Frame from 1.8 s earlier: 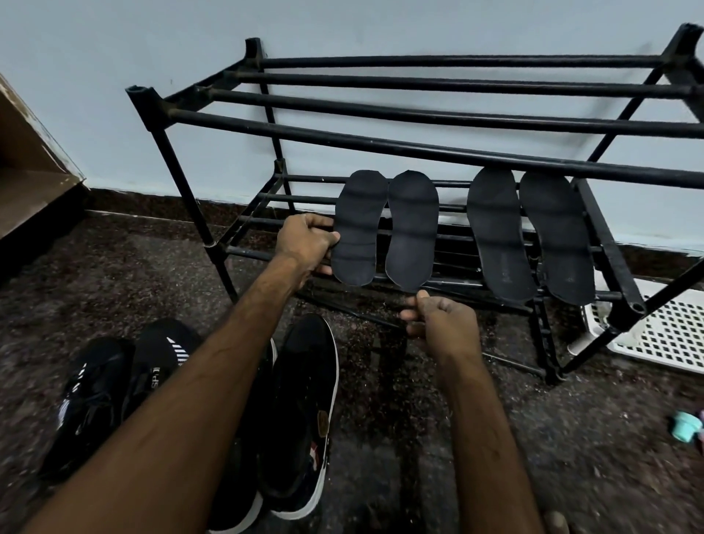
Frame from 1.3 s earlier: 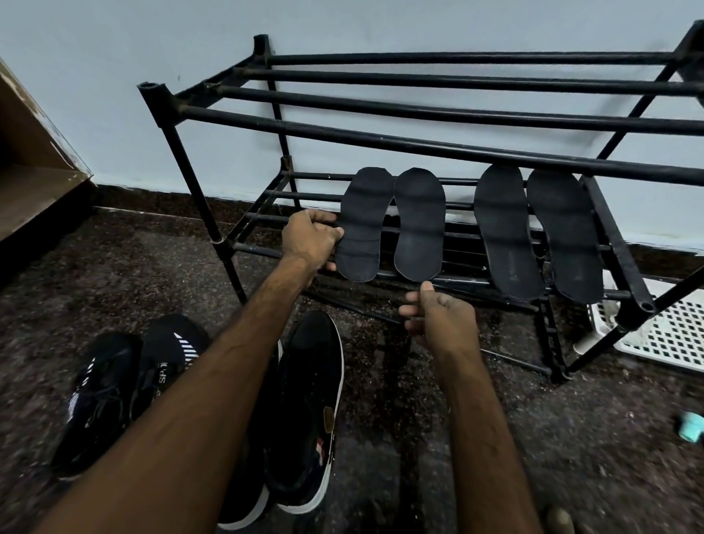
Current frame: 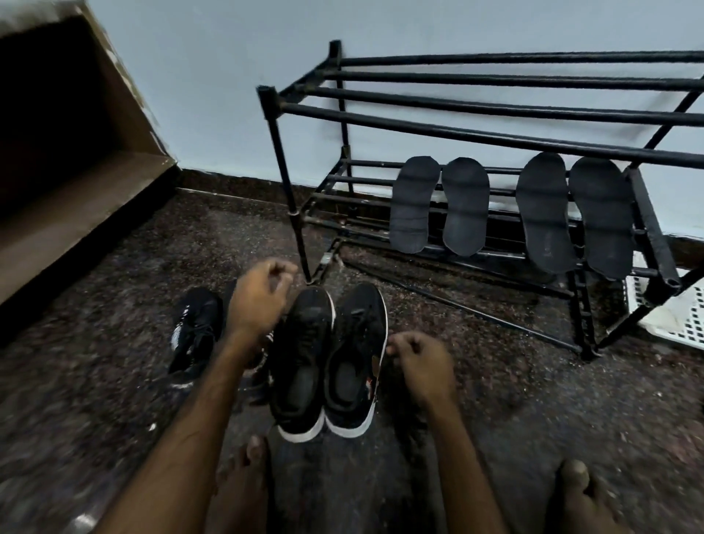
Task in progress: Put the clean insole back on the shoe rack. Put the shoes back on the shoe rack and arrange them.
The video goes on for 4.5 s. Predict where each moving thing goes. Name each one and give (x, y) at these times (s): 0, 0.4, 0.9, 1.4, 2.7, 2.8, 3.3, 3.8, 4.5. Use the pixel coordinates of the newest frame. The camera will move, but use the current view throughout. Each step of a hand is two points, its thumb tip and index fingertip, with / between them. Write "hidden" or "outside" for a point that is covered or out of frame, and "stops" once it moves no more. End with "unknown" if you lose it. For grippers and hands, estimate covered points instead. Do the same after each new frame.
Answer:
black sneaker with white sole: (301, 363) (291, 372) (295, 363) (282, 369) outside outside (640, 38) (616, 54) (608, 67)
black sneaker with white sole: (356, 359) (355, 350) (355, 351) (358, 357) outside outside outside outside outside
left hand: (289, 274)/(295, 272) (297, 432)/(290, 406) (300, 425)/(295, 409) (321, 469)/(316, 430) outside (690, 16)/(662, 8) (697, 74)/(675, 67) (659, 88)/(641, 66) (662, 89)/(657, 57)
right hand: (395, 338)/(387, 349) (314, 424)/(333, 402) (333, 412)/(333, 405) (347, 461)/(337, 439) outside outside outside outside outside

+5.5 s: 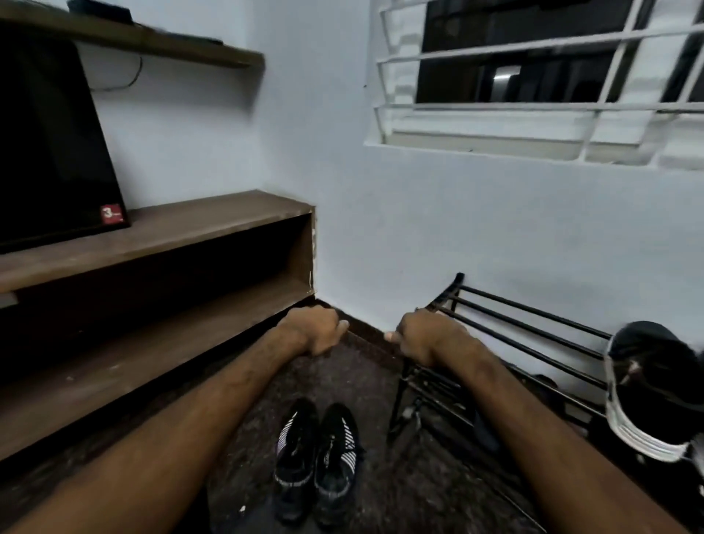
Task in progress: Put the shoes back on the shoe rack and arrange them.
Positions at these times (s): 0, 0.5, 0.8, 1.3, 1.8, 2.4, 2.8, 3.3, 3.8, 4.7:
black sport shoe with white stripes: (295, 457) (295, 437) (294, 444) (288, 451) (268, 427) (341, 254) (470, 275) (485, 303) stops
black sport shoe with white stripes: (337, 462) (336, 457) (336, 455) (336, 452) (313, 422) (396, 267) (519, 293) (534, 314) (530, 325) (531, 329)
left hand: (347, 319)/(330, 330) (293, 486)/(293, 479) (296, 484)/(294, 481) (298, 507)/(295, 481) (284, 454)/(281, 447) (356, 284)/(353, 277) (464, 302)/(462, 297) (483, 325)/(474, 319) (499, 260)/(500, 254) (537, 322)/(527, 310)

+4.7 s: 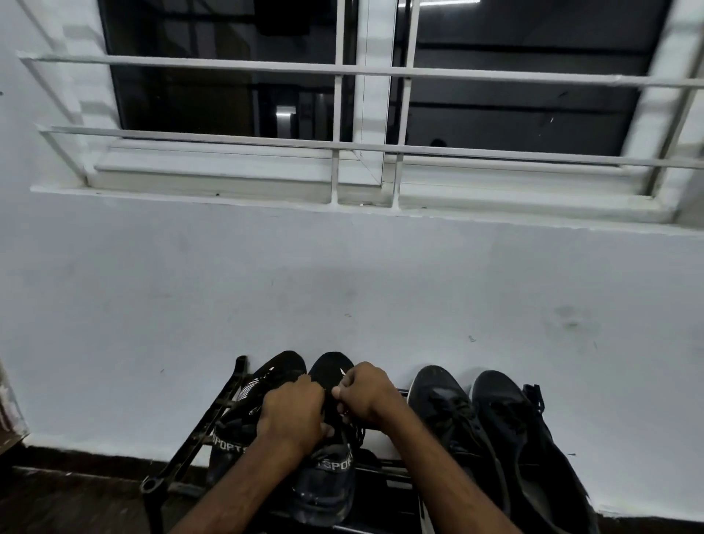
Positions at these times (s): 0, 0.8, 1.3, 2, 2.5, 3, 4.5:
black sport shoe with white stripes: (251, 416) (251, 416) (251, 416) (251, 416) (251, 416) (250, 423) (237, 425)
left hand: (333, 420)/(320, 404) (338, 416)/(329, 399) (320, 384)/(325, 381) (306, 382)/(316, 386) (322, 365)/(324, 366) (265, 404)/(274, 390) (246, 380)/(253, 370)
right hand: (337, 390)/(341, 404) (353, 377)/(347, 387) (333, 378)/(325, 377) (316, 419)/(312, 424) (362, 404)/(335, 413) (275, 398)/(286, 387) (254, 375)/(257, 368)

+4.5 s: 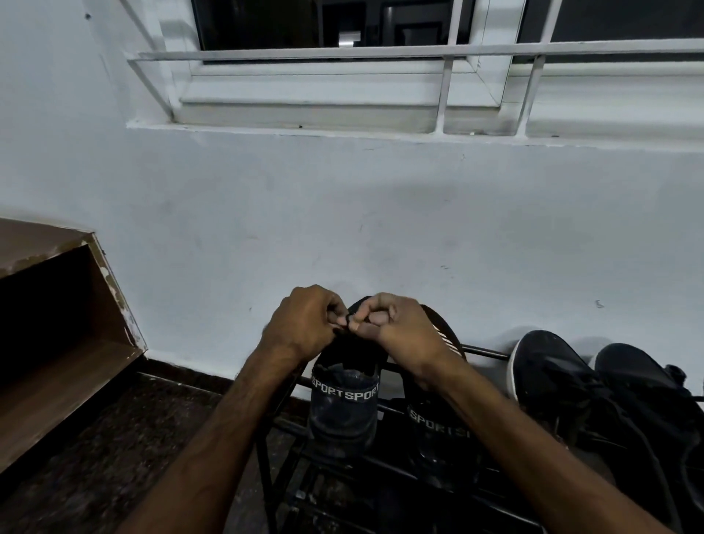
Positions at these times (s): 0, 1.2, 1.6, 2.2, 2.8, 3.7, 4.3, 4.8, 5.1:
black sneaker with white sole: (577, 424) (577, 424) (577, 424) (577, 424) (577, 424) (577, 424) (595, 472) (610, 476) (598, 471)
black sport shoe with white stripes: (347, 380) (350, 380) (338, 376) (343, 375) (331, 371) (329, 384) (333, 371) stops
black sport shoe with white stripes: (440, 399) (440, 399) (440, 399) (434, 391) (394, 381) (396, 387) (401, 383) stops
left hand: (340, 329)/(347, 320) (341, 321)/(352, 321) (337, 334)/(355, 324) (346, 361)/(350, 335) (314, 354)/(333, 327) (381, 351)/(372, 350) (569, 412)/(562, 399) (620, 404)/(607, 405) (627, 482)/(618, 474)
right hand: (351, 326)/(356, 319) (335, 389)/(356, 380) (307, 397)/(316, 377) (430, 388)/(442, 351) (419, 378)/(417, 347) (372, 403)/(375, 384) (590, 411)/(574, 380) (613, 413)/(614, 401) (633, 418)/(619, 407)

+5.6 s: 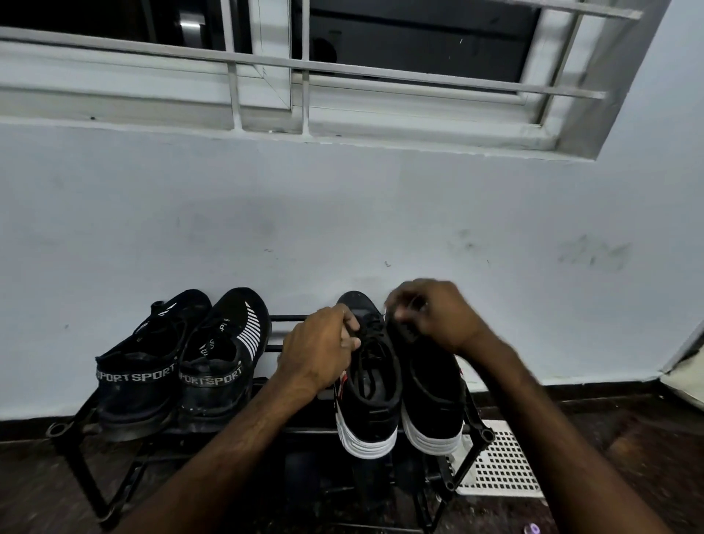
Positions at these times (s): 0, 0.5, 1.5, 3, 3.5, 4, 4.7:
black sneaker with white sole: (366, 377) (366, 380) (368, 379) (316, 372) stops
black sneaker with white sole: (427, 377) (426, 373) (426, 373) (424, 381) (401, 371) (376, 372) (372, 371)
left hand: (359, 339)/(358, 328) (405, 328)/(410, 324) (384, 339)/(375, 308) (307, 352)/(292, 353) (300, 357)/(284, 359) (297, 362)/(284, 371) (297, 363)/(287, 368)
right hand: (403, 318)/(389, 308) (409, 322)/(414, 311) (423, 360)/(433, 321) (359, 310)/(378, 292) (424, 363)/(422, 362) (398, 357)/(398, 353) (396, 356)/(394, 351)

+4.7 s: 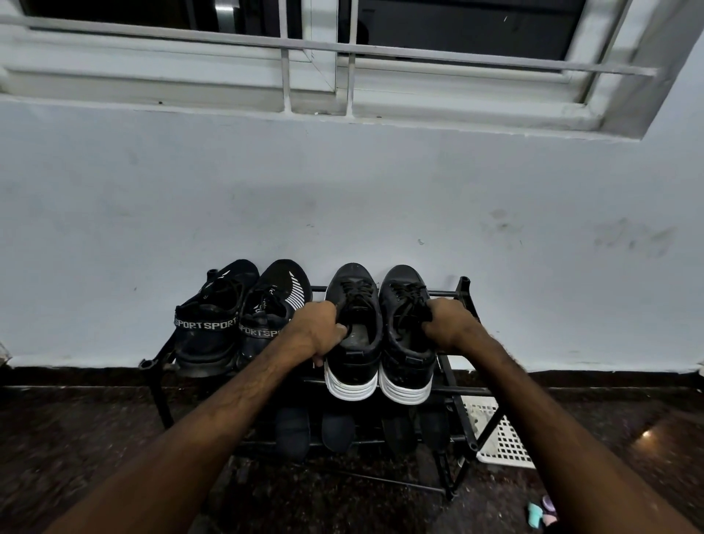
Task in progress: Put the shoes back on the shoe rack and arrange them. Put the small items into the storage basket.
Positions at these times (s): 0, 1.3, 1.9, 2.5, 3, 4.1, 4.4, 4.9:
white plastic basket: (500, 433) (500, 433) (500, 433) (500, 433) (500, 433) (517, 432) (523, 452) (545, 514)
small pastel plastic items: (542, 513) (542, 513) (542, 513) (542, 513) (542, 513) (542, 513) outside (597, 527)
left hand: (339, 324)/(329, 328) (207, 364)/(185, 334) (189, 349)/(177, 307) (359, 309)/(369, 256) (620, 365)/(624, 305) (508, 481)/(521, 452) (501, 508)/(517, 480) outside
right hand: (428, 323)/(425, 320) (263, 327)/(257, 318) (247, 336)/(247, 312) (365, 314)/(368, 263) (613, 367)/(618, 321) (524, 508)/(533, 488) outside (577, 530)/(583, 517)

